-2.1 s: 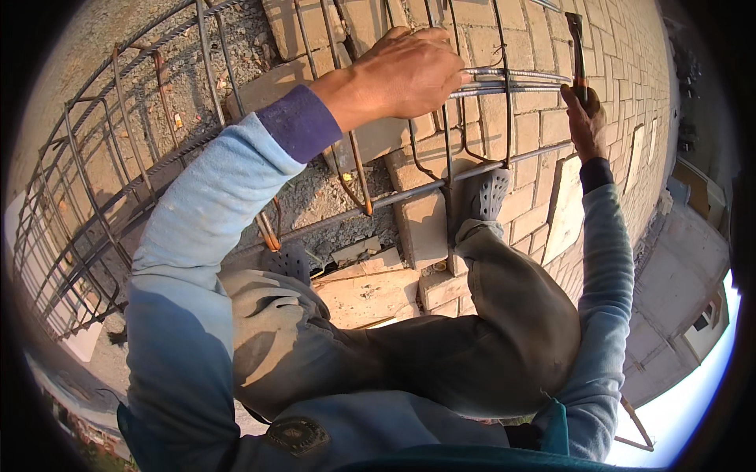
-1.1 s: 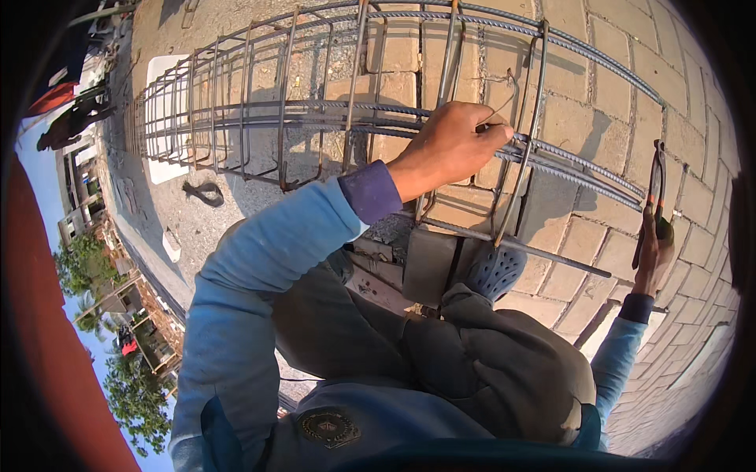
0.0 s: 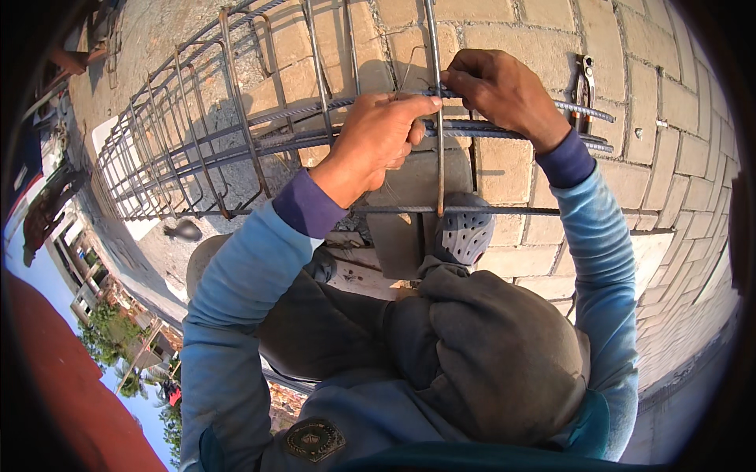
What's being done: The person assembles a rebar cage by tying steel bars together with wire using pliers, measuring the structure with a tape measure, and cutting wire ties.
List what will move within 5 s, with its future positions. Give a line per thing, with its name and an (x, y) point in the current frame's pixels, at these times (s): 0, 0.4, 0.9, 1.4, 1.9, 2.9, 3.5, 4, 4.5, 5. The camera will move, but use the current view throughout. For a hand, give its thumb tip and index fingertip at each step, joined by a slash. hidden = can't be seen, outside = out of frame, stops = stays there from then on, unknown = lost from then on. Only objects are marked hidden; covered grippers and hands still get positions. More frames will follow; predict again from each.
short thin tie wire: (410, 68) (404, 80) (437, 72) (436, 78) (424, 60) (445, 73) (409, 19) (410, 43) (499, 64) (454, 92)
left hand: (437, 100)/(426, 124) (425, 99)/(425, 115) (423, 80)/(412, 69) (422, 98)/(418, 82) (423, 99)/(423, 85) (447, 116)/(435, 111) (422, 36)/(442, 66) (444, 45)/(472, 45) (443, 135)/(431, 122) (448, 122)/(443, 90)
right hand: (448, 79)/(456, 78) (453, 77)/(457, 75) (459, 81)/(455, 75) (440, 84)/(453, 84) (456, 88)/(456, 85) (462, 71)/(463, 63) (501, 57)/(487, 40) (461, 97)/(440, 98) (536, 51)/(516, 47) (482, 81)/(464, 84)

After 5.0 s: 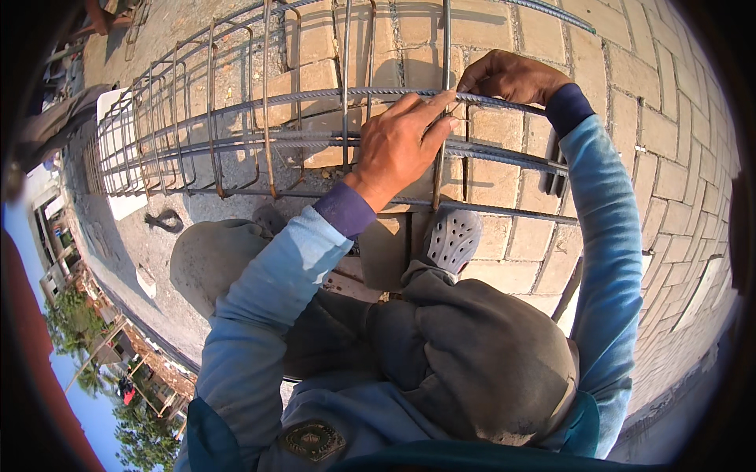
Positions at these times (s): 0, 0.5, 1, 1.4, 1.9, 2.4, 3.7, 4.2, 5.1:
short thin tie wire: (456, 101) (447, 98) (447, 88) (442, 89) (437, 86) (438, 86) (440, 103) (439, 106) (449, 101)
left hand: (450, 123)/(447, 96) (449, 113)/(441, 108) (447, 77)/(427, 86) (437, 102)/(421, 96) (435, 143)/(420, 117) (447, 128)/(424, 91) (432, 114)/(429, 123) (429, 116)/(430, 120) (431, 95)/(429, 87)
right hand: (480, 96)/(463, 98) (466, 80)/(471, 80) (467, 94)/(472, 94) (442, 97)/(464, 101) (444, 98)/(472, 108) (442, 102)/(470, 109) (446, 99)/(456, 94) (446, 111)/(446, 84) (480, 107)/(486, 106)

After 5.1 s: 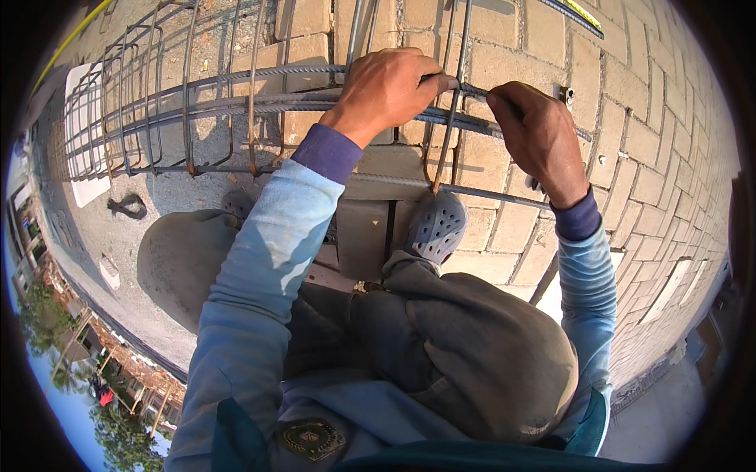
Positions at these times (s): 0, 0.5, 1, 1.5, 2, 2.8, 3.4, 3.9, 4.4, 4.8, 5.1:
short thin tie wire: (465, 90) (457, 92) (470, 89) (449, 69) hidden hidden hidden hidden hidden hidden hidden
left hand: (441, 81)/(437, 73) (452, 89)/(441, 79) (447, 89)/(436, 75) outside (97, 240)/(107, 197) unknown
right hand: (494, 100)/(499, 100) (477, 117)/(472, 111) (550, 47)/(553, 40) (600, 36)/(593, 45) (602, 55)/(601, 79) (600, 35)/(596, 47) (596, 40)/(583, 48) (597, 30)/(582, 36) (578, 16)/(570, 26) (567, 11)/(561, 23) (582, 24)/(575, 34)

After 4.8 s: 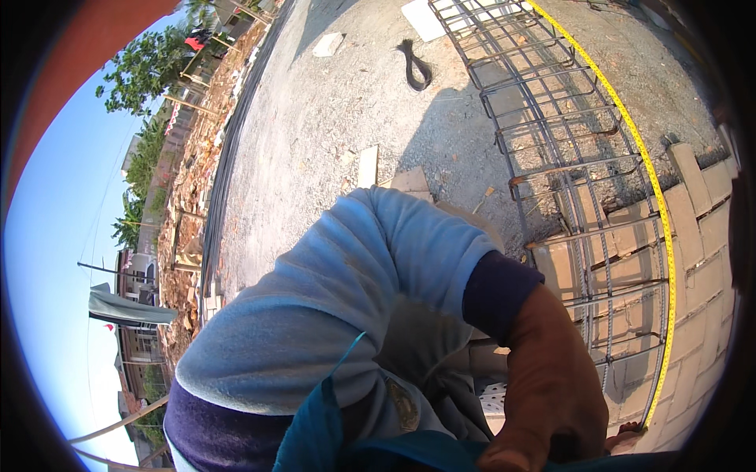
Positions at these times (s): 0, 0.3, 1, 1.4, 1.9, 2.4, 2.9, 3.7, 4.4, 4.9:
yellow tape measure: (638, 139) (631, 134) (638, 151) (639, 160) (637, 157) (638, 160) (639, 164) (643, 172) stops
left hand: outside outside outside outside/(629, 465) outside/(631, 465) outside/(622, 460) outside/(624, 465) unknown
right hand: (660, 404)/(651, 404) (654, 418)/(645, 417) (646, 432)/(635, 431) stops

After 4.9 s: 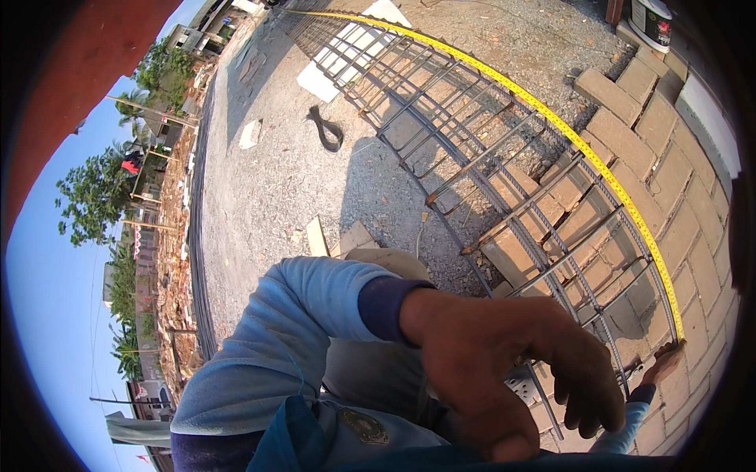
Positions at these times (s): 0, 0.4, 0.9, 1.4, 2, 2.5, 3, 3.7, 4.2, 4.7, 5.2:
left hand: outside/(609, 417) outside/(611, 429) (459, 469)/(618, 427) outside/(603, 427) unknown

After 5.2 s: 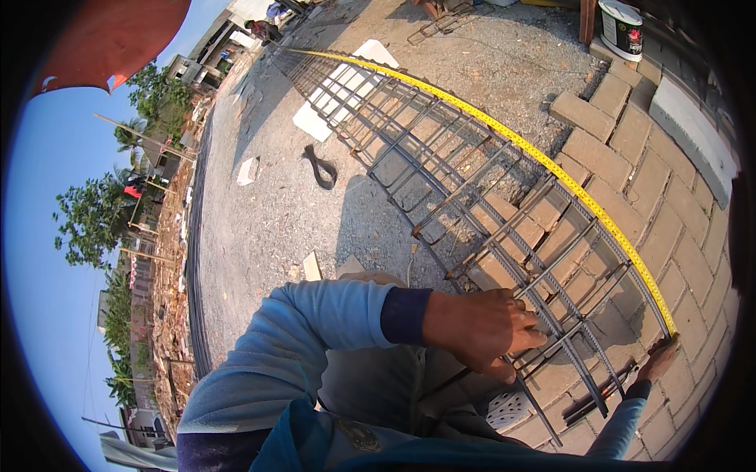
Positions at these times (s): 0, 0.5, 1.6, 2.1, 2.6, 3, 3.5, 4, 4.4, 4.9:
yellow tape measure: (523, 145) (523, 144) (527, 138) (526, 127) (526, 127) (526, 127) hidden hidden hidden hidden
right hand: (679, 335)/(666, 342) (680, 336)/(667, 342) (680, 335)/(668, 340) (691, 330)/(688, 323) (681, 331)/(667, 330) stops

